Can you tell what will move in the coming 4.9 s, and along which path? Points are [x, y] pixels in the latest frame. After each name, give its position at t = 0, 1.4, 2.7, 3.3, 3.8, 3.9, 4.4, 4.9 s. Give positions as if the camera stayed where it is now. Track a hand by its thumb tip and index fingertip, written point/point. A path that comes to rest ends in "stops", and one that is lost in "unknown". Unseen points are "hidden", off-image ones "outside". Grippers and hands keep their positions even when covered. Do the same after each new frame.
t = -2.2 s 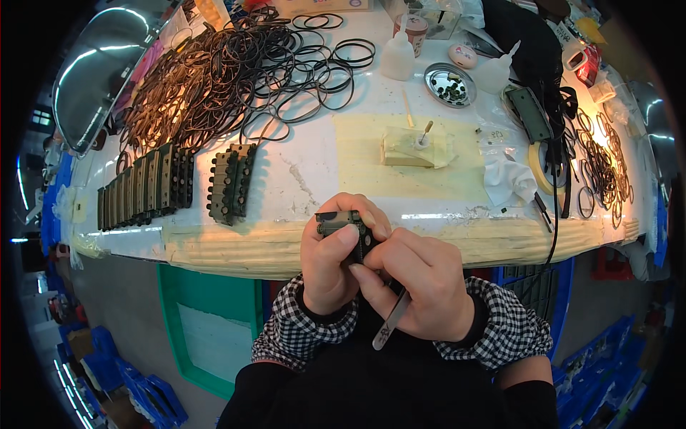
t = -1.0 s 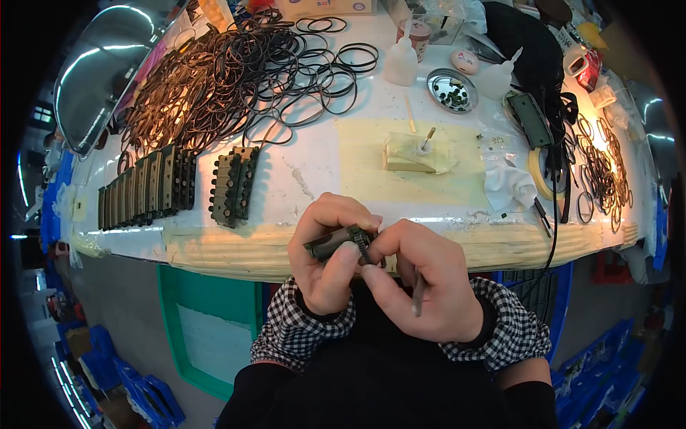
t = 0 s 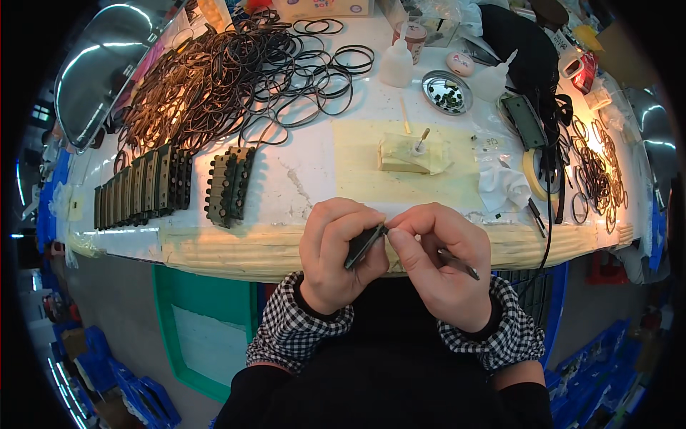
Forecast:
dark green toy tank chassis with rubber track: [364, 246] [339, 234] [343, 236] [349, 234] [348, 232] stops
metal tweezers: [448, 258] [383, 306] [431, 310] [422, 313] [422, 314] [428, 311] [435, 288] [437, 272]
left hand: [381, 231]/[376, 213] [337, 235]/[355, 220] [306, 206]/[333, 205] [316, 200]/[342, 196] [317, 196]/[342, 193] [314, 194]/[338, 190] stops
right hand: [396, 239]/[400, 239] [355, 267]/[371, 264] [397, 282]/[389, 268] [411, 280]/[400, 265] [401, 281]/[398, 268] [394, 282]/[394, 271] [383, 276]/[392, 264] [386, 278]/[391, 263]

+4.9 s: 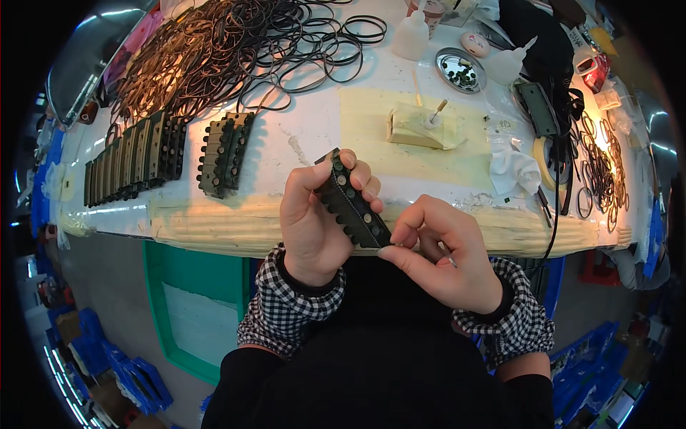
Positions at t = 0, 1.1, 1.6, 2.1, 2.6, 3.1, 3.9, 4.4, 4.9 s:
dark green toy tank chassis with rubber track: [349, 204] [345, 220] [342, 218] [352, 207] [331, 200] [349, 211] [368, 221] stops
metal tweezers: [446, 253] [417, 285] [411, 294] [426, 277] [451, 256] [451, 245] [444, 237] [447, 245] [445, 245]
left hand: [314, 162]/[343, 161] [285, 190]/[321, 186] [282, 186]/[313, 180] [303, 183]/[336, 174] [357, 213]/[348, 194] [373, 218]/[365, 202] [326, 201]/[351, 202] [328, 207]/[349, 207] [333, 212]/[356, 207]
right hand: [391, 257]/[397, 242] [372, 262]/[392, 239] [374, 258]/[386, 235] [385, 249]/[395, 226] [397, 227]/[402, 203] [387, 220]/[394, 210] [405, 245]/[407, 196] [399, 249]/[398, 212] [405, 236]/[400, 217]

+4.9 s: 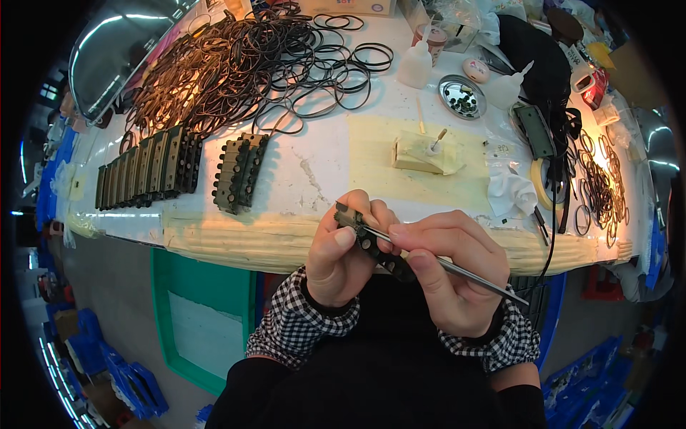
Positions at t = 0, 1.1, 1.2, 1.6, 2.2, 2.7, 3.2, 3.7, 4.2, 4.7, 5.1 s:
dark green toy tank chassis with rubber track: [371, 243] [379, 242] [379, 242] [383, 243] [396, 234] [398, 237] [397, 239] [397, 239] [398, 240] [397, 240] [372, 203]
metal tweezers: [442, 263] [465, 235] [458, 235] [455, 257] [482, 168] [484, 180] [476, 193] [483, 175] [482, 196] [479, 196] [496, 178]
thin glue applicator needle: [439, 137] [439, 137] [439, 137] [439, 137] [439, 137] [424, 192] [418, 189] [448, 140] [426, 193] [422, 194] [455, 143]
left hand: [341, 232]/[362, 228] [345, 210]/[370, 218] [346, 210]/[369, 218] [349, 211]/[373, 219] [371, 196]/[395, 202] [371, 200]/[399, 205] [371, 201]/[399, 204] [375, 199]/[397, 209] [372, 203]/[400, 205] [368, 203]/[399, 204] [393, 212]/[384, 191]
right hand: [405, 255]/[401, 238] [416, 237]/[418, 207] [409, 239]/[409, 211] [405, 248]/[408, 228] [453, 141]/[459, 126] [452, 170]/[447, 165] [446, 170]/[437, 172] [457, 137]/[468, 134] [453, 174]/[448, 172] [450, 176]/[443, 175] [469, 139]/[476, 138]

